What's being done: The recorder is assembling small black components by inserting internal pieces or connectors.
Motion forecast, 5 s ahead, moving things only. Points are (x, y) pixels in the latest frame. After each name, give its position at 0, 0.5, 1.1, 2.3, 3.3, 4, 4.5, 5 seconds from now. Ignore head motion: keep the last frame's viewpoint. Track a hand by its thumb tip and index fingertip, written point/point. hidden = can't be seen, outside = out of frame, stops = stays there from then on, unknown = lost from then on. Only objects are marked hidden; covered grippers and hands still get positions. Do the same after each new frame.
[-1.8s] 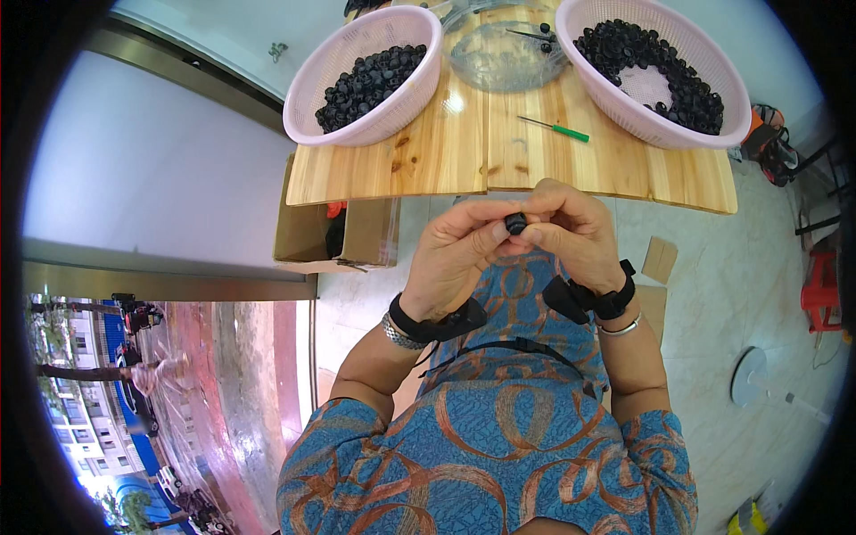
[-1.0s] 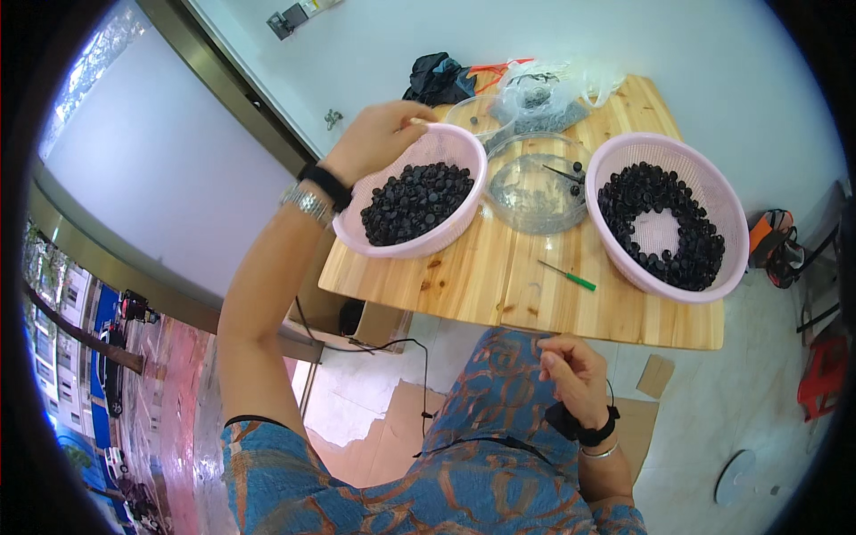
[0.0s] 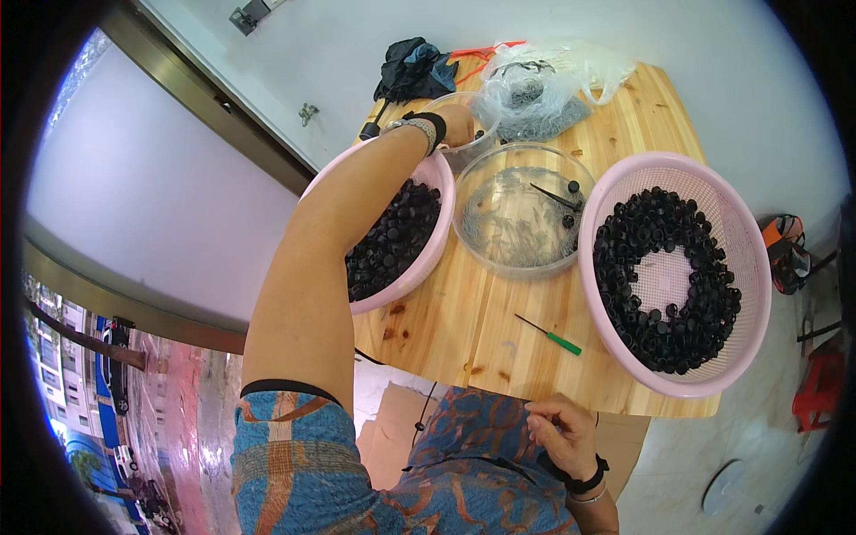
small black plastic insert: hidden hidden (445, 408) (440, 373) (479, 432) (474, 425) (478, 426) (482, 427)
tiny metal spring: hidden hidden hidden (471, 343) (495, 437) (495, 435) (491, 436) (487, 438)
left hand: (460, 142)/(467, 140) (466, 93)/(470, 90) (434, 407)/(448, 396) (427, 377)/(440, 362) (471, 435)/(478, 420) (462, 423)/(468, 414) (486, 440)/(487, 431) (472, 430)/(484, 429)
right hand: (530, 422)/(530, 410) (540, 422)/(544, 410) (530, 235)/(543, 219) (471, 358)/(463, 343) (507, 446)/(501, 439) (504, 443)/(506, 438) (503, 440)/(505, 442) (494, 452)/(494, 444)

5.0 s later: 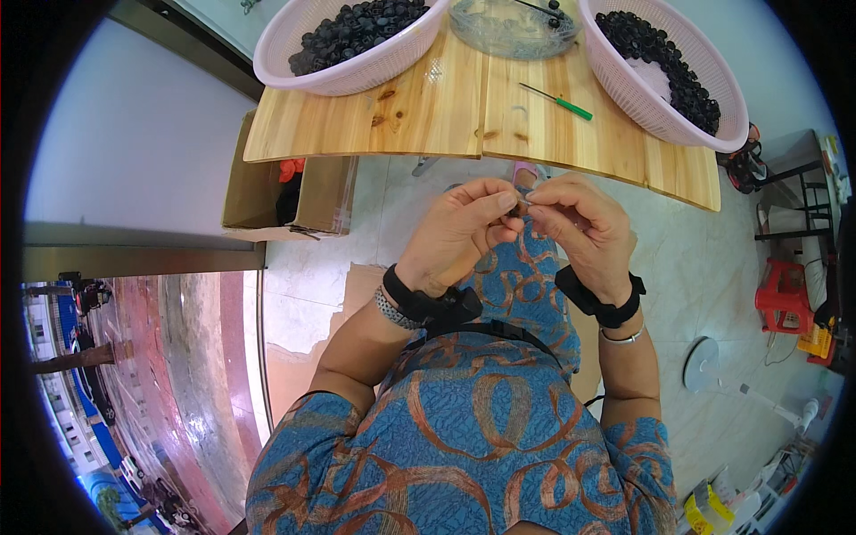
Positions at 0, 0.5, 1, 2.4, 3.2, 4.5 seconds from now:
small black plastic insert: (513, 192) (516, 195) (519, 190) (544, 197) (521, 209) (515, 171)
tiny metal spring: (523, 201) (544, 194) (529, 193) (547, 197) hidden (519, 169)
left hand: (503, 194)/(515, 195) (498, 187)/(515, 184) (496, 190)/(509, 188) (523, 194)/(535, 182) (509, 214)/(519, 196) (502, 181)/(512, 161)
right hand: (536, 218)/(535, 203) (549, 203)/(555, 195) (543, 203)/(547, 197) (566, 210)/(568, 190) (666, 108)/(668, 103) (536, 187)/(532, 167)

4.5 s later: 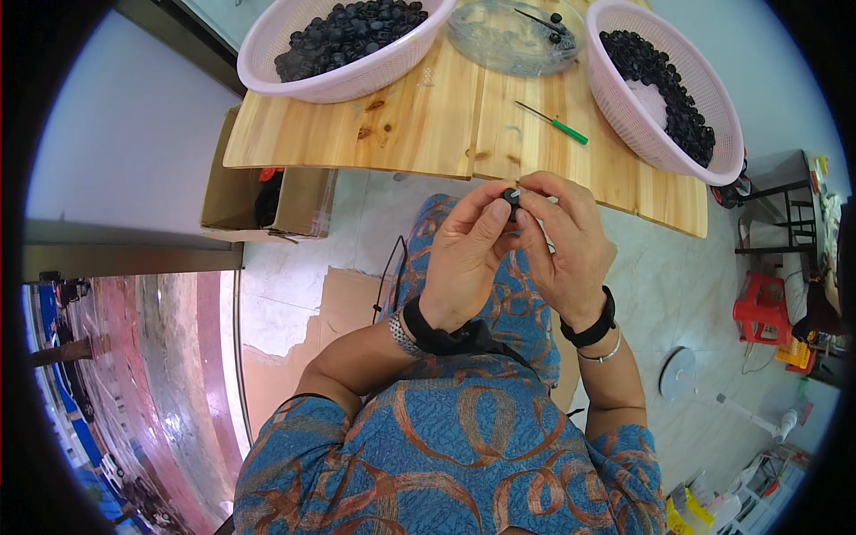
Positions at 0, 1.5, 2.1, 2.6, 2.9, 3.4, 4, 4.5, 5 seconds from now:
small black plastic insert: (510, 197) (558, 235) (547, 238) (558, 234) (552, 234) (529, 232) (529, 229) (533, 234) (533, 237)
tiny metal spring: (514, 195) (558, 234) (542, 237) (554, 232) (544, 229) (519, 225) (521, 224) hidden hidden
round black plastic housing: (515, 214) (528, 234) (523, 236) (521, 224) (503, 214) (499, 211) (508, 217) stops
left hand: (496, 206)/(507, 185) (516, 242)/(524, 214) (526, 248)/(531, 225) (508, 236)/(517, 208) (491, 228)/(502, 196) (485, 226)/(498, 194) (495, 233)/(510, 200) stops
right hand: (530, 215)/(529, 195) (557, 249)/(567, 223) (542, 257)/(553, 227) (553, 249)/(564, 223) (546, 250)/(563, 222) (529, 244)/(541, 221) (532, 243)/(545, 226) (536, 245)/(548, 229) (533, 251)/(547, 235)

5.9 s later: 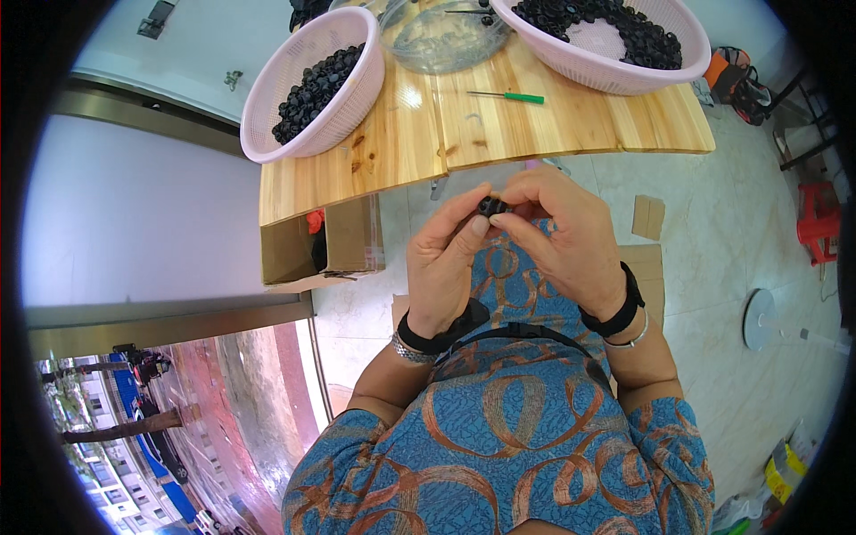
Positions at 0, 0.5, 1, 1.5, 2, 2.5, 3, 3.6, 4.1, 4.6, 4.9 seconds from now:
round black plastic housing: (487, 206) (488, 209) (491, 211) (500, 223) (505, 231) (508, 225) (436, 179) hidden hidden hidden hidden
left hand: (478, 223)/(483, 189) (475, 221)/(484, 191) (479, 224)/(484, 194) (485, 230)/(493, 206) (488, 238)/(496, 218) (488, 228)/(497, 212) (425, 192)/(424, 166) (327, 10)/outside (420, 19)/(420, 20) outside (364, 8)/(359, 9)
right hand: (506, 222)/(515, 204) (508, 224)/(518, 208) (507, 227)/(516, 210) (505, 244)/(507, 214) (508, 257)/(512, 225) (510, 246)/(522, 218) (512, 222)/(514, 196) (524, 209)/(525, 192) (526, 204)/(528, 183) (538, 192)/(542, 172) (547, 188)/(553, 167)

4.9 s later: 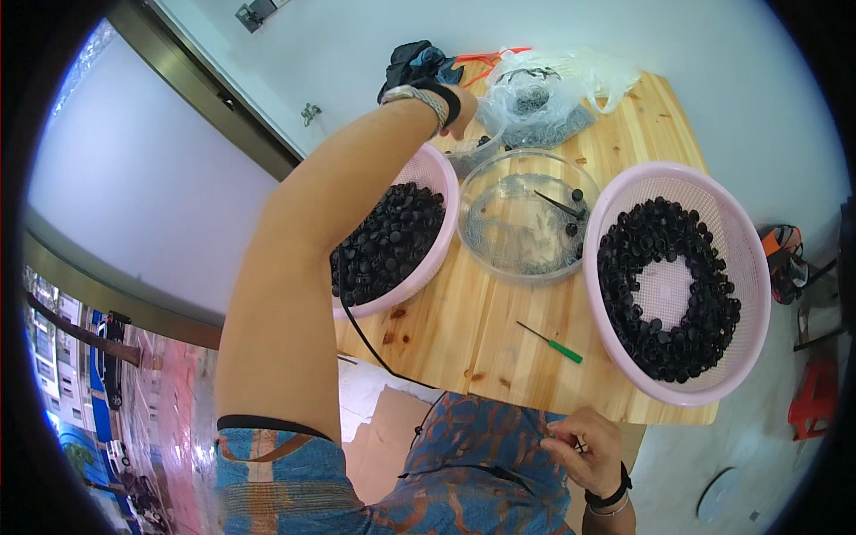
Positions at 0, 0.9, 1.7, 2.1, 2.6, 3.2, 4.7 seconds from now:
small black plastic insert: hidden hidden (418, 350) (425, 351) (423, 350) (426, 351) (492, 432)
tiny metal spring: hidden hidden hidden hidden hidden (447, 346) (510, 447)
left hand: (455, 134)/(450, 130) (457, 133)/(469, 122) (408, 355)/(420, 337) (414, 355)/(425, 341) (413, 353)/(422, 340) (417, 361)/(423, 343) (469, 432)/(487, 416)
right hand: (542, 444)/(556, 430) (536, 430)/(551, 416) (519, 205)/(525, 201) (524, 191)/(523, 185) (520, 199)/(516, 195) (457, 353)/(470, 348) (517, 459)/(519, 447)

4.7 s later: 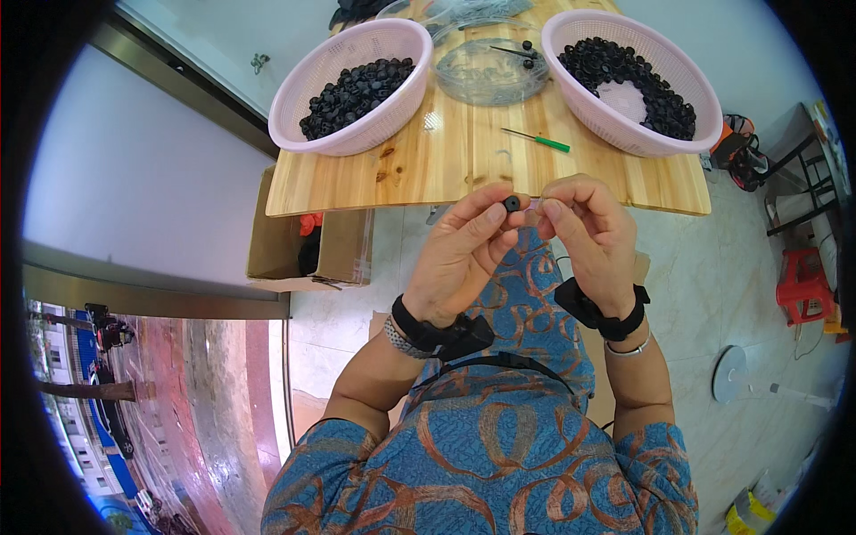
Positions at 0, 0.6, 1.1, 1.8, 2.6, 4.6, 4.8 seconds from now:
small black plastic insert: (512, 203) (523, 218) (535, 216) (627, 196) (694, 218) (715, 253) (713, 249)
tiny metal spring: (538, 202) (533, 218) (536, 217) (625, 199) (693, 214) (715, 253) (712, 248)
left hand: (490, 209)/(502, 187) (507, 223)/(516, 202) (513, 217)/(527, 206) (557, 162)/(569, 157) (689, 219)/(702, 205) (636, 106)/(634, 101) (648, 97)/(649, 93)
right hand: (549, 212)/(546, 202) (547, 227)/(550, 217) (553, 230)/(556, 203) (624, 216)/(629, 186) (705, 227)/(691, 206) (718, 264)/(718, 241) (714, 261)/(717, 236)

